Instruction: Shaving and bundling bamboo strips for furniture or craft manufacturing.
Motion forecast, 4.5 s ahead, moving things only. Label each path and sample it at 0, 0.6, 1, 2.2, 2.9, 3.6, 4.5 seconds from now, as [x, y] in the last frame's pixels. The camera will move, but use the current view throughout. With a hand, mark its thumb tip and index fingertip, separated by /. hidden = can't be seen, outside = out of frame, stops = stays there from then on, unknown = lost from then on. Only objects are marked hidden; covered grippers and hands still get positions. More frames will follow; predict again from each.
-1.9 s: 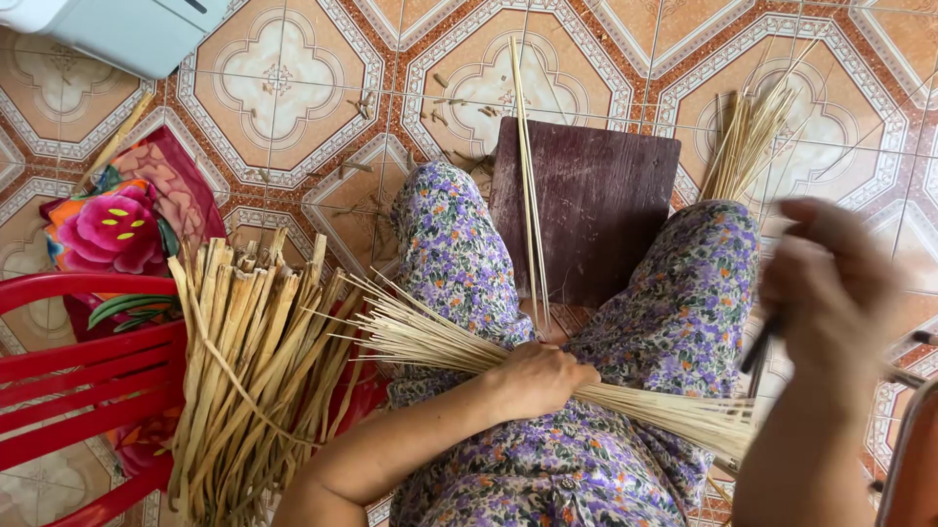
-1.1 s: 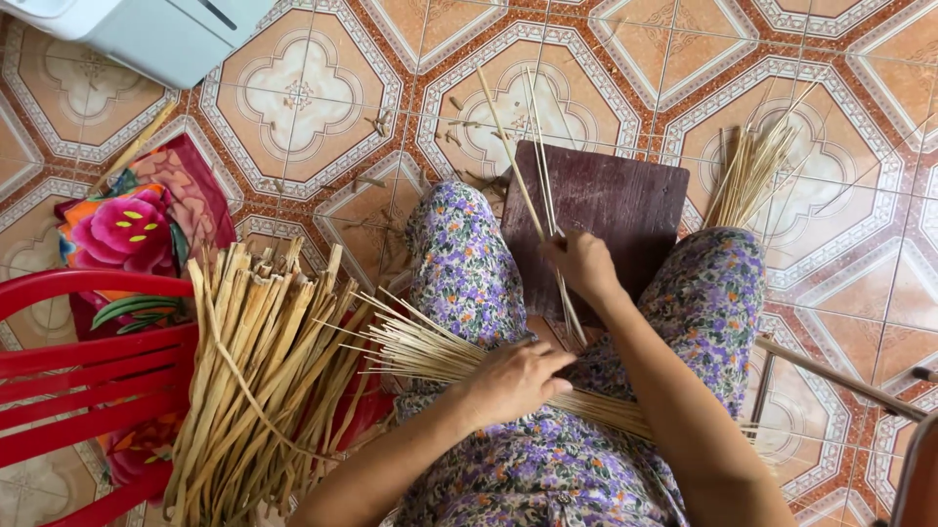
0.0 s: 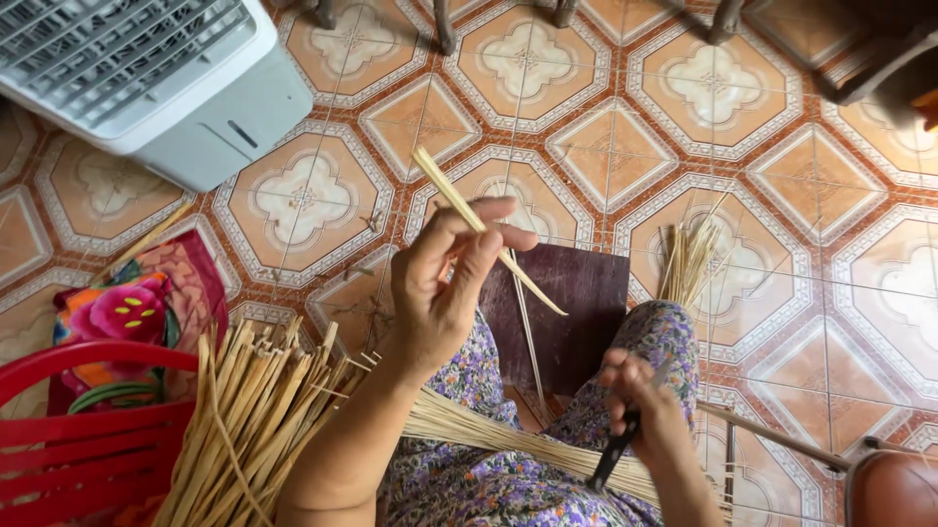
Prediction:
black-handled knife: [627, 425] [695, 394] [662, 386] [657, 383] [641, 364] [613, 332] [683, 303]
wide bamboo strip: [487, 234] [665, 283] [676, 307] [669, 303] [651, 309] [712, 224] [696, 285]
left hand: [489, 241]/[506, 216] [614, 299]/[661, 273] [621, 322]/[670, 296] [629, 324]/[678, 301] [627, 316]/[646, 296] [583, 348]/[580, 373] [512, 430]/[503, 451]
right hand: [631, 367]/[611, 359] [701, 402]/[686, 344] [679, 386]/[671, 314] [672, 377]/[665, 318] [653, 354]/[639, 308] [615, 358]/[640, 304] [681, 325]/[693, 281]

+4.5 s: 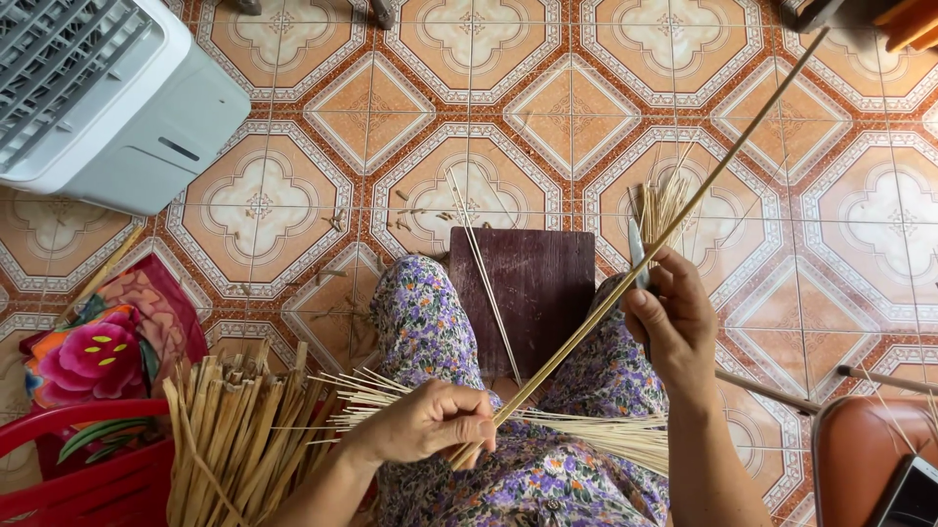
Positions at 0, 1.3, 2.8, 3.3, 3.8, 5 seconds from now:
black-handled knife: [639, 271] [641, 247] [753, 307] [734, 307] [788, 340] [660, 282]
wide bamboo strip: [645, 256] [525, 352] [665, 307] [671, 281] [703, 343] [606, 297]
thread-like bamboo sliver: hidden hidden [446, 269] [455, 213] [528, 256] [536, 280]
left hand: [485, 421]/[480, 442] [494, 378]/[500, 400] [449, 248]/[455, 241] [437, 244]/[437, 234] [481, 232]/[489, 227] [552, 218]/[556, 212]
right hand: [639, 293]/[647, 246] [640, 261]/[638, 225] [747, 277]/[744, 276] [736, 269]/[733, 271] [788, 313]/[786, 305] [623, 280]/[615, 278]

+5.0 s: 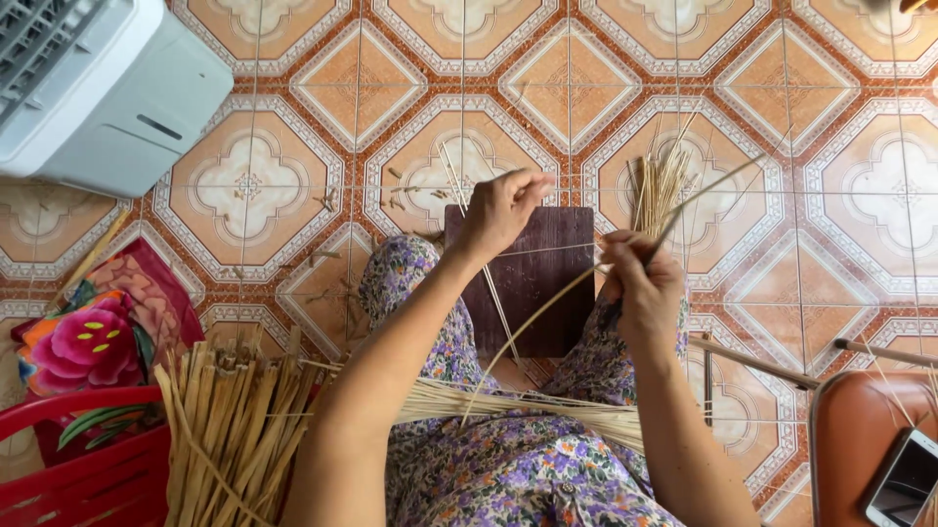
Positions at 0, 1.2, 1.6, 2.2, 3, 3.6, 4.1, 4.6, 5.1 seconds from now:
black-handled knife: [655, 249] [643, 284] [626, 304] [603, 309] [603, 304] [604, 304] [617, 301] [621, 329] [559, 285]
wide bamboo strip: [601, 265] [631, 209] [623, 216] [607, 230] [605, 235] [604, 234] [604, 236] [624, 321] [580, 250]
left hand: [547, 186]/[551, 181] [577, 237]/[601, 221] [585, 240]/[605, 219] [580, 249]/[596, 218] [581, 259]/[599, 221] [579, 250]/[593, 231] [583, 260]/[597, 235] [521, 268]/[542, 288] [525, 319]/[524, 345]
right hand: [618, 247]/[610, 246] [661, 278]/[655, 210] [641, 302]/[646, 219] [615, 297]/[618, 234] [616, 288]/[615, 239] [618, 285]/[615, 229] [633, 277]/[626, 222] [637, 341]/[636, 296] [562, 308]/[562, 259]

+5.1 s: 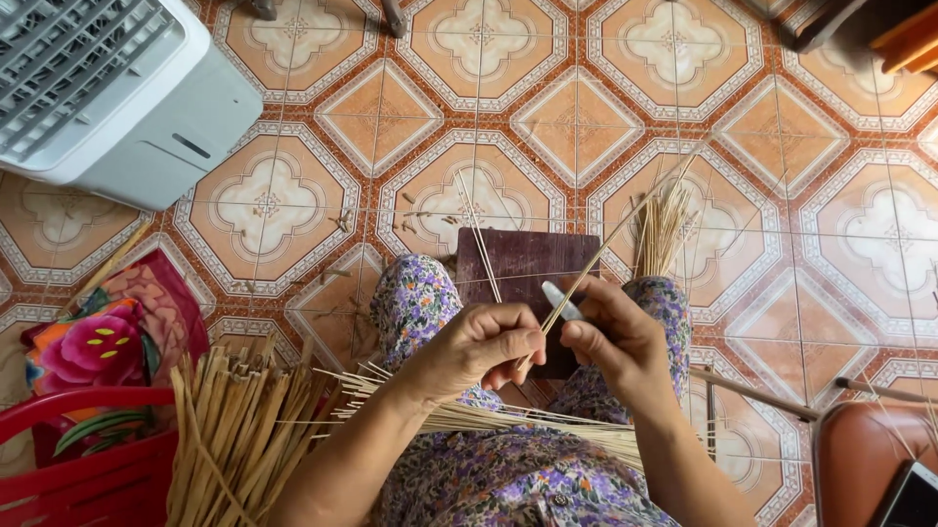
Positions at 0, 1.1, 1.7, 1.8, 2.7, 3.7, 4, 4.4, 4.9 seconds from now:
black-handled knife: [566, 307] [611, 262] [611, 275] [598, 279] [692, 310] [664, 281] [647, 297] [616, 327] [595, 335]
wide bamboo strip: [586, 274] [595, 299] [609, 286] [600, 286] [702, 273] [629, 252] [622, 250] [607, 245] [588, 272]
left hand: [534, 337]/[532, 363] [481, 439]/[478, 461] [516, 372]/[539, 366] [545, 334]/[569, 335] [443, 262]/[447, 247] [512, 246]/[529, 222] [616, 299]/[646, 261] [587, 263]/[599, 238] [587, 279]/[600, 256]
right hand: [568, 328]/[569, 283] [612, 285]/[615, 258] [609, 294]/[611, 266] [599, 297]/[601, 268] [697, 286]/[699, 260] [642, 260]/[629, 248] [564, 260]/[559, 250] [633, 311]/[623, 248] [610, 318]/[597, 273]

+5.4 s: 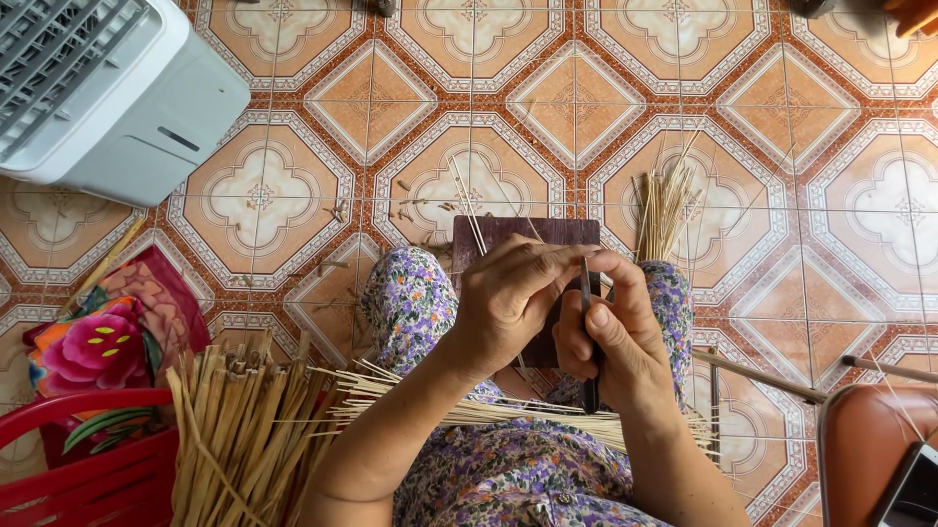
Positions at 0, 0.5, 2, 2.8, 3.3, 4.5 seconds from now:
black-handled knife: [588, 329] [584, 326] [562, 300] [624, 265] [576, 293] [603, 271]
wide bamboo strip: [575, 263] [565, 257] [598, 273] [673, 222] [631, 218] [594, 280]
left hand: [576, 271]/[590, 242] [565, 272]/[584, 246] [532, 295]/[532, 320] [507, 383]/[505, 400] [557, 314]/[568, 337] [552, 325]/[572, 337]
right hand: [602, 310]/[590, 263] [599, 306]/[589, 265] [558, 308]/[602, 262] [621, 279]/[629, 242] [575, 306]/[579, 271] [600, 285]/[603, 256]

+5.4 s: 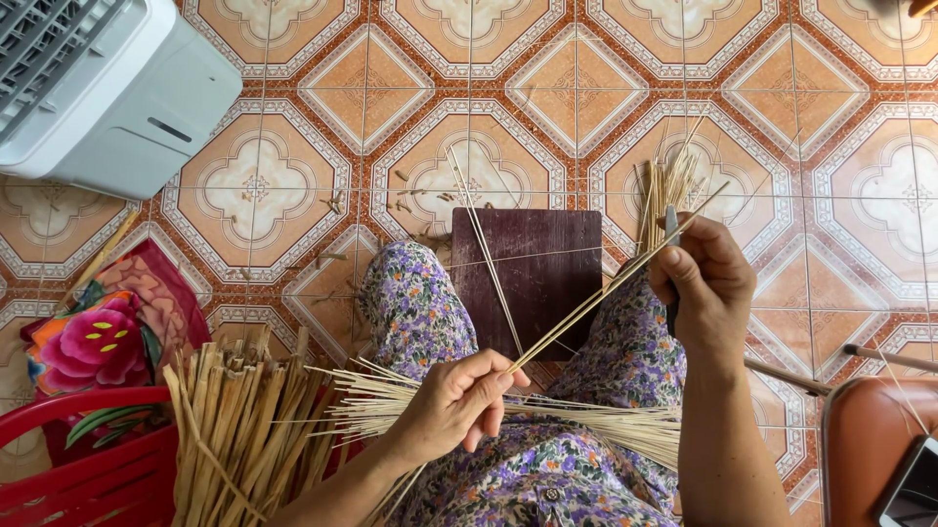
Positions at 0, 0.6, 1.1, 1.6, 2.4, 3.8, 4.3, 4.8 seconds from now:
black-handled knife: [671, 266] [755, 273] [763, 278] [705, 278] [622, 277] hidden hidden hidden
wide bamboo strip: [550, 337] [486, 334] hidden hidden hidden hidden hidden hidden
thread-like bamboo sliver: [528, 256] [528, 256] [528, 256] [528, 243] [585, 272] hidden hidden hidden
pair of thin bamboo strips: [488, 261] [488, 261] [488, 261] [488, 261] [488, 261] [488, 261] [488, 287] [506, 285]
left hand: [504, 375]/[520, 389] [458, 348]/[468, 350] [517, 382]/[516, 387] [533, 410]/[526, 391] [507, 297]/[504, 265] [520, 408]/[518, 381] [515, 394]/[514, 361] [524, 353]/[519, 328]
right hand: [670, 250]/[671, 223] [780, 223]/[774, 211] [760, 241]/[748, 218] [532, 242]/[533, 234] [580, 234]/[572, 237] [502, 283]/[523, 275] [517, 282]/[525, 279] [522, 276]/[526, 276]

